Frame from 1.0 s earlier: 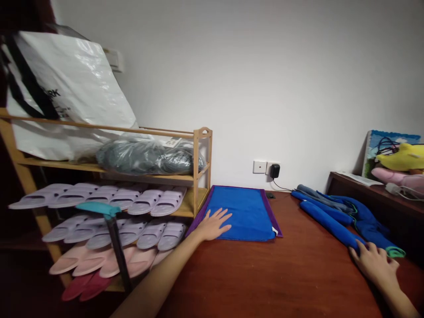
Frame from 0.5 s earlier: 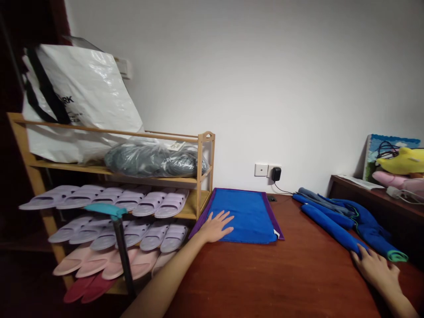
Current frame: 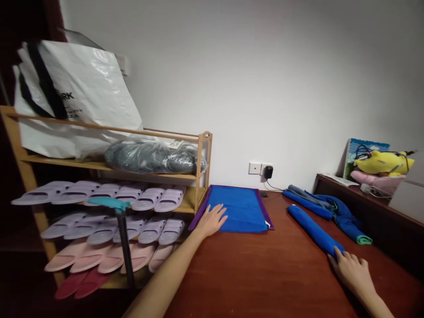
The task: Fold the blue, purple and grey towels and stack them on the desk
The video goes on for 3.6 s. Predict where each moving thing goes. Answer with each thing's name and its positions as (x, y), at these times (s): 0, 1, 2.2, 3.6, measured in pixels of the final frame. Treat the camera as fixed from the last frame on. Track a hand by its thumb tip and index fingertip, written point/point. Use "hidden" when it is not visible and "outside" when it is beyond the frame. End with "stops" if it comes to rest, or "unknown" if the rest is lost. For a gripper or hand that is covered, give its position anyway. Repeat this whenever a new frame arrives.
blue towel: (315, 232) (322, 286) (288, 285) (267, 296)
left hand: (226, 217)/(227, 210) (237, 295)/(251, 268) (273, 288)/(278, 271) (194, 304)/(210, 275)
right hand: (332, 255)/(336, 250) (333, 286)/(316, 268) (277, 283)/(274, 273) (326, 262)/(323, 253)

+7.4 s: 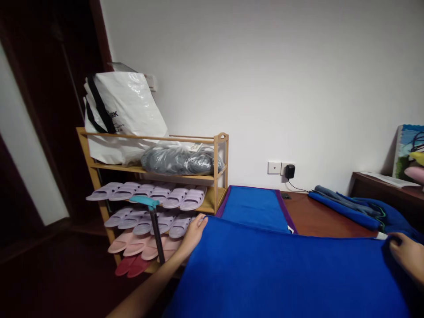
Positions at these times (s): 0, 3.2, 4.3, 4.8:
blue towel: (291, 278) (313, 288) outside hidden
left hand: (208, 218)/(207, 223) (299, 221)/(296, 216) (251, 180)/(251, 181) (146, 224)/(145, 237)

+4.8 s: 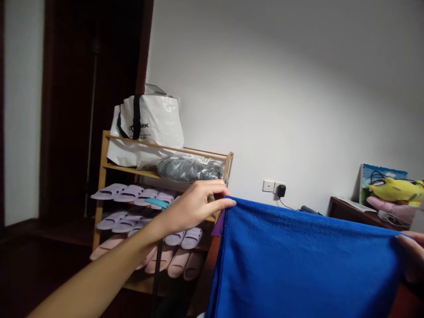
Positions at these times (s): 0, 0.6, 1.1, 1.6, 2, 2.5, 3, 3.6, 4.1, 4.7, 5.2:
blue towel: (308, 269) (264, 270) (254, 262) (253, 274) (253, 273) (256, 295) outside outside (282, 286) (268, 255) (263, 262)
blue towel: (253, 208) (253, 208) (253, 208) (253, 208) (253, 208) (253, 208) (255, 247) (256, 249) (256, 249) hidden hidden
purple towel: (218, 226) (218, 226) (218, 226) (218, 226) (218, 226) (218, 226) (291, 250) (290, 243) stops
left hand: (234, 200)/(229, 207) (231, 208)/(230, 212) (232, 216)/(233, 211) unknown

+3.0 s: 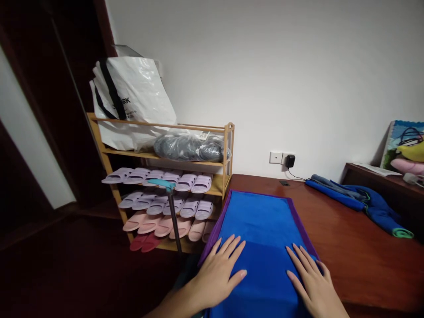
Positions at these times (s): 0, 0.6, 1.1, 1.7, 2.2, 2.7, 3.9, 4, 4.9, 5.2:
blue towel: (265, 290) (270, 283) (292, 270) (275, 228) (270, 233) (264, 237) (266, 235) (264, 236) (266, 239) (263, 235)
purple towel: (302, 230) (300, 218) stops
left hand: (244, 272)/(247, 243) (228, 251)/(226, 243) (213, 213)/(216, 214) (227, 155)/(224, 166) (237, 170)/(233, 178) (238, 180)/(236, 178) (243, 265)/(254, 237) (240, 268)/(252, 241) (239, 274)/(251, 245) (248, 260)/(257, 237)
right hand: (290, 277)/(288, 249) (318, 268)/(318, 264) unknown

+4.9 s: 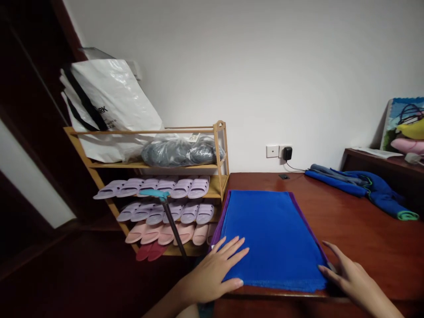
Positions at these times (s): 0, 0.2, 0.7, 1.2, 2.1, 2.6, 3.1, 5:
blue towel: (268, 238) (265, 236) (264, 234) (263, 232) (255, 189) stops
blue towel: (336, 183) (336, 183) (336, 183) (336, 183) (336, 183) (336, 183) (336, 183) (305, 269)
purple towel: (308, 230) (308, 230) (308, 230) (304, 223) (282, 185) stops
left hand: (242, 282)/(252, 249) (250, 267)/(258, 241) unknown
right hand: (320, 260)/(322, 242) (305, 260)/(304, 233) (293, 265)/(290, 239) (304, 274)/(297, 249) (279, 204)/(277, 198) (316, 202)/(317, 196) (344, 189)/(356, 185) (349, 305)/(337, 281)

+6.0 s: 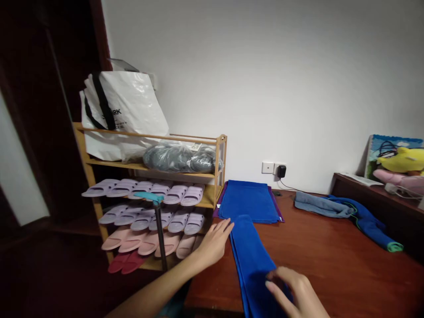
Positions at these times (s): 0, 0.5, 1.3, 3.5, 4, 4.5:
blue towel: (255, 263) (252, 263) (281, 269) (277, 271) (280, 259) (276, 250)
left hand: (220, 242)/(235, 226) (237, 273)/(239, 247) (226, 299)/(233, 260) (218, 220)/(215, 223) (219, 210)/(218, 213) (215, 207)/(218, 199)
right hand: (268, 284)/(264, 283) (245, 257)/(242, 257) (342, 271)/(346, 282) (364, 244)/(363, 250) (359, 226)/(361, 231) (337, 221)/(342, 220)

